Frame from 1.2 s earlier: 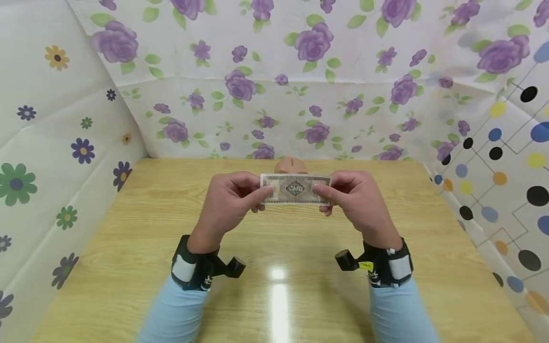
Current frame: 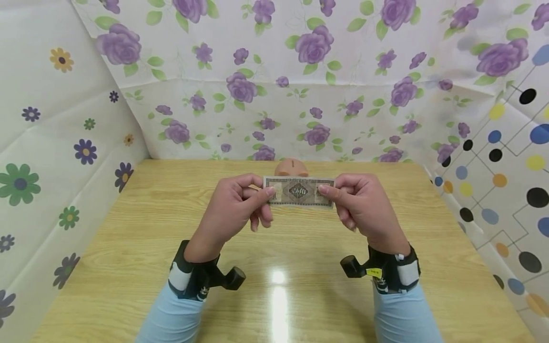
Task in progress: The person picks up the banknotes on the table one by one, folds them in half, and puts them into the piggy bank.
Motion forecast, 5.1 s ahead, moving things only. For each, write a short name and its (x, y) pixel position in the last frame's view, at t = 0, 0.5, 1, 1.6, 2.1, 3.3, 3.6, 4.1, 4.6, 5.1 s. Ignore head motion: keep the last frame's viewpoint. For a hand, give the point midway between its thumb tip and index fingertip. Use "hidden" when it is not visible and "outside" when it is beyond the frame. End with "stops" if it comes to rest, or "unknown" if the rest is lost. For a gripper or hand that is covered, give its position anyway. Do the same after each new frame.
brown paper banknote: (298, 191) (296, 193) (296, 190) (295, 191) (293, 203) (291, 204) (294, 194) (291, 196) (290, 197) (290, 205)
left hand: (269, 193) (267, 188) (268, 189) (268, 190) (268, 194) (269, 188) (269, 183) (275, 195) (277, 198) (278, 201)
right hand: (321, 195) (318, 188) (319, 193) (319, 194) (309, 203) (304, 203) (306, 196) (303, 195) (298, 199) (298, 202)

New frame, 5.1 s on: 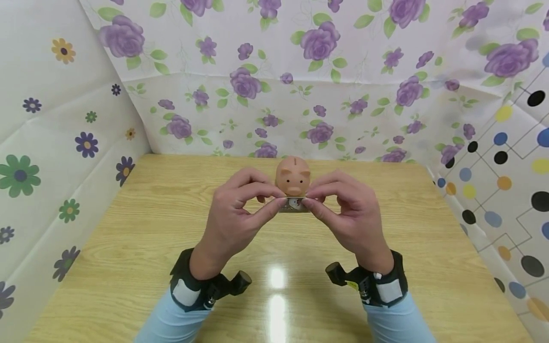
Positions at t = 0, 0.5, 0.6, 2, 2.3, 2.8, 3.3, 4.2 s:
brown paper banknote: (294, 204) (296, 212) (296, 212) (294, 214) (295, 214) (294, 211) (293, 209) (297, 193)
left hand: (282, 199) (281, 202) (281, 202) (284, 207) (283, 207) (282, 205) (281, 203) (275, 188)

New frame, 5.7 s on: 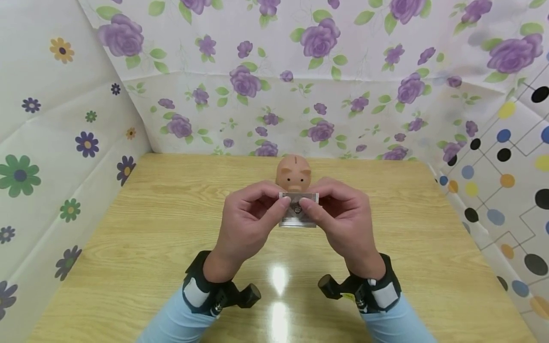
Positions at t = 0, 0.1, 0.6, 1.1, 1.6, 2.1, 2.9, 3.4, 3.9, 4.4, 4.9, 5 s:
brown paper banknote: (298, 210) (298, 212) (298, 218) (295, 214) (295, 215) (294, 215) (302, 189) (296, 200) (296, 212) stops
left hand: (286, 202) (288, 203) (290, 208) (286, 204) (285, 205) (281, 204) (295, 193) (284, 195) (288, 202) (291, 206) (286, 203) (286, 203)

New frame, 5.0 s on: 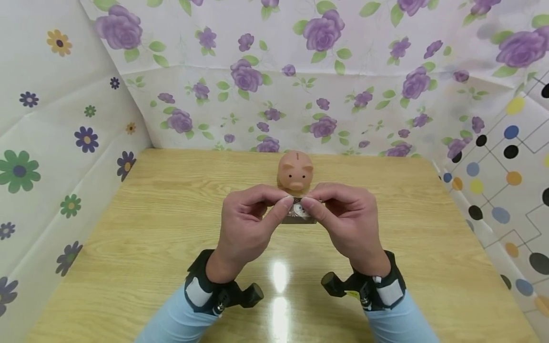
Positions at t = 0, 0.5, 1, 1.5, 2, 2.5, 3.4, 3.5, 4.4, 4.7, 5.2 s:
brown paper banknote: (298, 211) (298, 208) (298, 208) (298, 206) (295, 206) (288, 200) (296, 190) (298, 188) stops
left hand: (288, 201) (287, 199) (286, 199) (285, 196) (281, 190) (270, 183) (275, 184) (278, 188) (286, 193) stops
right hand: (300, 202) (304, 199) (304, 198) (304, 195) (306, 188) (301, 201) (303, 197) (305, 195) stops

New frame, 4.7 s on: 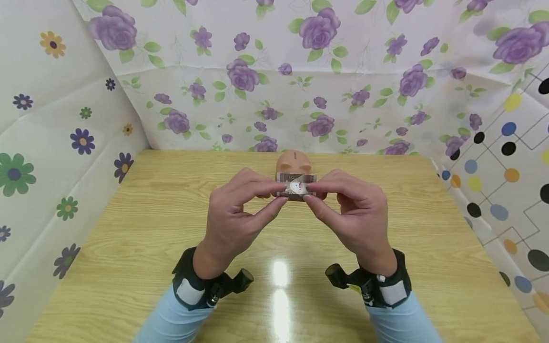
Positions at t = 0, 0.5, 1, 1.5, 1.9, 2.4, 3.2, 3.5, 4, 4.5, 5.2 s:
brown paper banknote: (296, 187) (296, 187) (295, 186) (294, 187) (294, 189) (295, 193) (295, 202) (296, 205) stops
left hand: (282, 193) (283, 192) (283, 193) (284, 195) (282, 195) (283, 197) (287, 204) (288, 208) (288, 212) (284, 207) (281, 203)
right hand: (303, 193) (303, 194) (300, 194) (301, 196) (301, 197) (302, 199) (302, 203) (294, 207) (293, 211) (297, 210) (300, 207)

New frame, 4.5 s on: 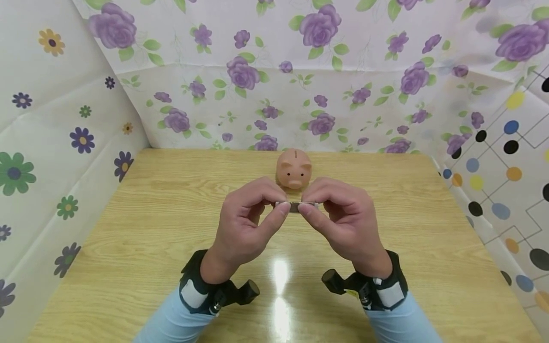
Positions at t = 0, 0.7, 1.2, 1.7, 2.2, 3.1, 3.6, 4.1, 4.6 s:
right hand: (298, 209) (301, 206) (300, 204) (304, 204) (300, 206) (299, 197) (296, 204) (294, 210) (295, 205)

